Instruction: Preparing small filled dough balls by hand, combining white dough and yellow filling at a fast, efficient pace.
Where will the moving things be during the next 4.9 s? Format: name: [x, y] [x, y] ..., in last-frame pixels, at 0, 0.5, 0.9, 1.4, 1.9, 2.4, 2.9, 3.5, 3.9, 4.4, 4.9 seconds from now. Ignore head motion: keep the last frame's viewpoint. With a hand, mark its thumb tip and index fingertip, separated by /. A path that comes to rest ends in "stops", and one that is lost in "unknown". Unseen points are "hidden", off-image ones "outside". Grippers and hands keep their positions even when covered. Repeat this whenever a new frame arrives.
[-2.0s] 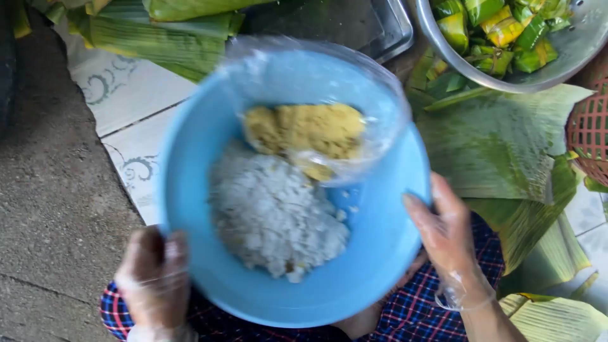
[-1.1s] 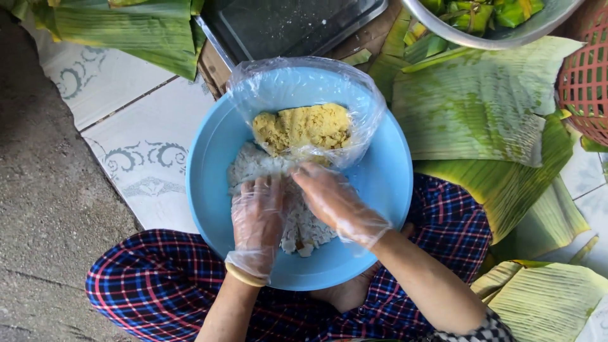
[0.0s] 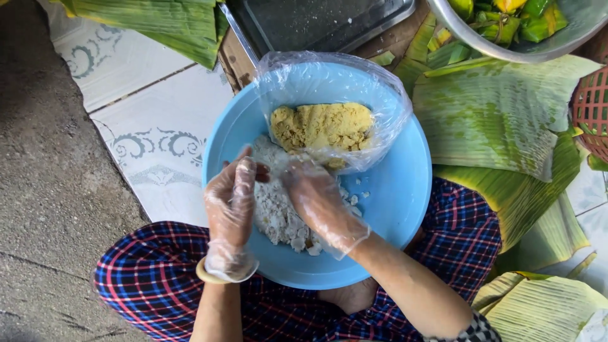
left hand: [249, 160]/[270, 171] [243, 186]/[253, 173] [240, 186]/[255, 179] [269, 190]/[277, 198] [300, 209]/[299, 210] [233, 211]/[230, 218] [297, 151]/[287, 147] [369, 294]/[336, 253] [410, 288]/[406, 290] [379, 283]/[379, 288] [306, 232]/[301, 240]
right hand: [291, 176]/[284, 172] [320, 251]/[300, 212] [313, 264]/[295, 245] [300, 197]/[293, 191] [342, 215]/[330, 205] [323, 211]/[322, 202] [303, 214]/[297, 215] [331, 217]/[347, 165] [399, 144]/[346, 121] [352, 206]/[349, 199] [319, 214]/[307, 188]

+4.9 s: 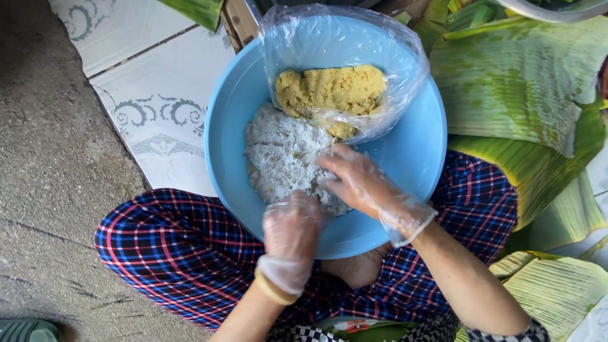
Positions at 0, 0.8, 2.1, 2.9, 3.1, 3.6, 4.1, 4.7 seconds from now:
small white dough ball: hidden hidden [319, 167] [307, 156] [301, 162] [311, 156] [276, 154] [307, 157]
left hand: [310, 206]/[305, 213] [262, 151]/[269, 136] [302, 138]/[319, 128] [315, 149]/[313, 134] [311, 156]/[301, 139] [300, 154]/[311, 133] [276, 150]/[266, 134] [299, 159]/[300, 139]
right hand: [325, 187]/[313, 160] [331, 189]/[309, 177] [323, 187]/[315, 161] [320, 168]/[311, 144] [330, 164]/[330, 151] [314, 166]/[309, 151] [322, 188]/[315, 177] [310, 168]/[312, 140]

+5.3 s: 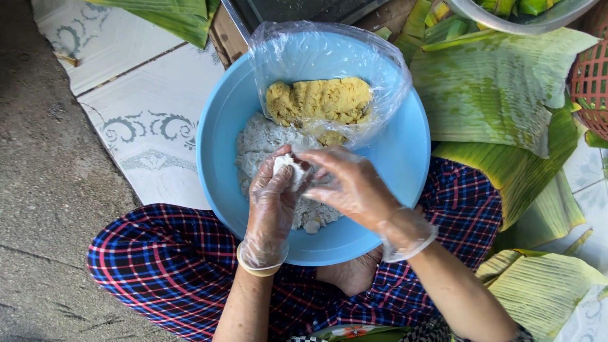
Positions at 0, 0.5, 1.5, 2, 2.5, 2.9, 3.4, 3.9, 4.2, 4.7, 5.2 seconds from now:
small white dough ball: [288, 170] [302, 167] [295, 152] [292, 145] [305, 167] [262, 144] [268, 145] [286, 142] [295, 147] [262, 143] [270, 145]
left hand: [288, 165]/[286, 146] [301, 167]/[301, 152] [289, 115]/[254, 105] [304, 128]/[295, 126] [307, 172]/[302, 148] [266, 143]/[254, 128] [285, 146]/[268, 131] [303, 154]/[282, 121] [303, 154]/[292, 127] [259, 140]/[254, 130] [275, 137]/[264, 130]
right hand: [309, 191]/[298, 146] [310, 183]/[297, 139] [345, 168]/[328, 155] [383, 188]/[382, 170] [316, 162]/[312, 155] [375, 158]/[360, 144] [338, 163]/[336, 144] [326, 148]/[312, 113] [311, 148]/[302, 133] [352, 117]/[339, 104] [326, 130]/[318, 122]

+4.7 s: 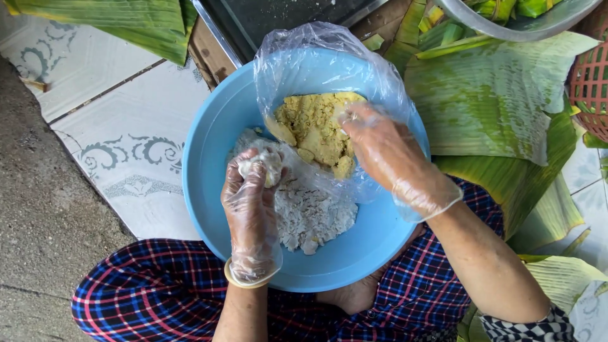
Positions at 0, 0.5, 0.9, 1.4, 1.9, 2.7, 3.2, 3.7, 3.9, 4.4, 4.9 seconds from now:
small white dough ball: [261, 165] [270, 167] [275, 164] [285, 165] [293, 163] [290, 176] [277, 171] [297, 171] [308, 175] [294, 177] [281, 177]
pinch of yellow filling: hidden hidden [323, 143] [289, 172] [296, 166] [289, 180] [277, 173] [297, 172] [308, 175] hidden hidden
left hand: [258, 162]/[252, 152] [274, 159]/[263, 151] [278, 164]/[273, 145] [271, 163]/[276, 139] [287, 176]/[283, 145] [267, 171]/[280, 159] [243, 170]/[265, 148] [279, 168]/[285, 145] [288, 169]/[297, 155] [271, 166]/[279, 165] [279, 176]/[268, 156]
right hand: [350, 134]/[337, 121] [325, 147]/[316, 139] [331, 150]/[316, 137] [306, 176]/[292, 163] [294, 182]/[297, 144] [305, 186]/[295, 155] [433, 132]/[505, 66] [600, 209]/[605, 189] [339, 205]/[344, 162] [317, 198]/[310, 172] [320, 236]/[311, 216]

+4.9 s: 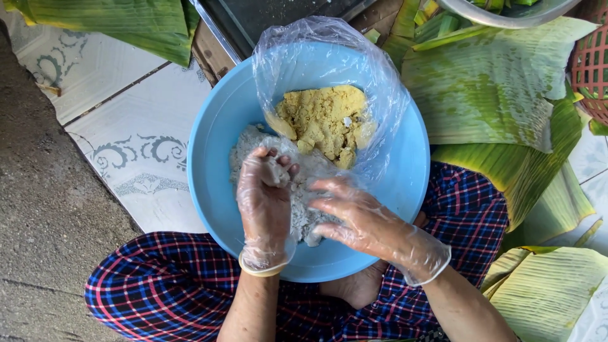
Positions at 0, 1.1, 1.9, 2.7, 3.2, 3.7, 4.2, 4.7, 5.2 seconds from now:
small white dough ball: [275, 172] [303, 206] hidden [342, 199] hidden hidden hidden hidden hidden
left hand: [273, 171]/[261, 151] [299, 233]/[275, 176] [287, 190]/[259, 140] [273, 178]/[268, 137] [267, 182]/[261, 157] [263, 215]/[264, 197] [256, 203]/[261, 204] [279, 223]/[274, 196] [261, 193]/[264, 184]
right hand: [317, 230]/[307, 210] [295, 229]/[293, 176] [332, 220]/[312, 192] [339, 169]/[331, 192] [368, 2]/outside [311, 228]/[291, 210] [276, 189]/[277, 187] [314, 222]/[296, 200] [292, 211]/[289, 156]

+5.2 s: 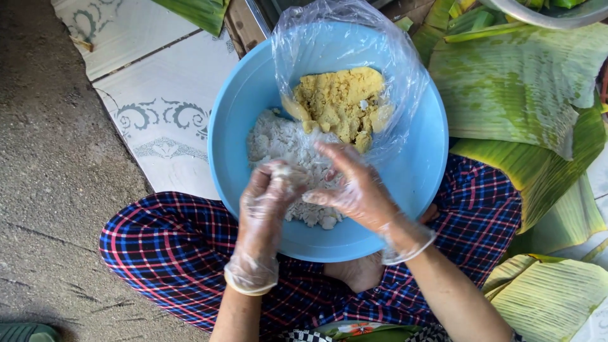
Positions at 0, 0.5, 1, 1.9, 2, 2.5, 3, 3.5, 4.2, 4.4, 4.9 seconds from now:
small white dough ball: [288, 177] [247, 170] [297, 178] [302, 176] [303, 171] [294, 168] [271, 166] [266, 169] [282, 173] [286, 174] [310, 183]
left hand: [278, 169]/[281, 162] [260, 168]/[250, 152] [291, 179]/[290, 168] [292, 175]/[283, 147] [302, 173]/[303, 156] [296, 173]/[299, 160] [287, 176]/[263, 148] [273, 167]/[263, 156] [300, 173]/[291, 165] [298, 175]/[290, 168] [316, 200]/[312, 177]
right hand: [307, 191]/[310, 136] [277, 182]/[277, 176] [297, 189]/[299, 159] [306, 183]/[307, 167] [311, 191]/[301, 174] [307, 192]/[295, 172] [364, 105]/[359, 106] [297, 191]/[292, 186] [301, 186]/[296, 174] [310, 181]/[308, 175] [314, 190]/[303, 171]

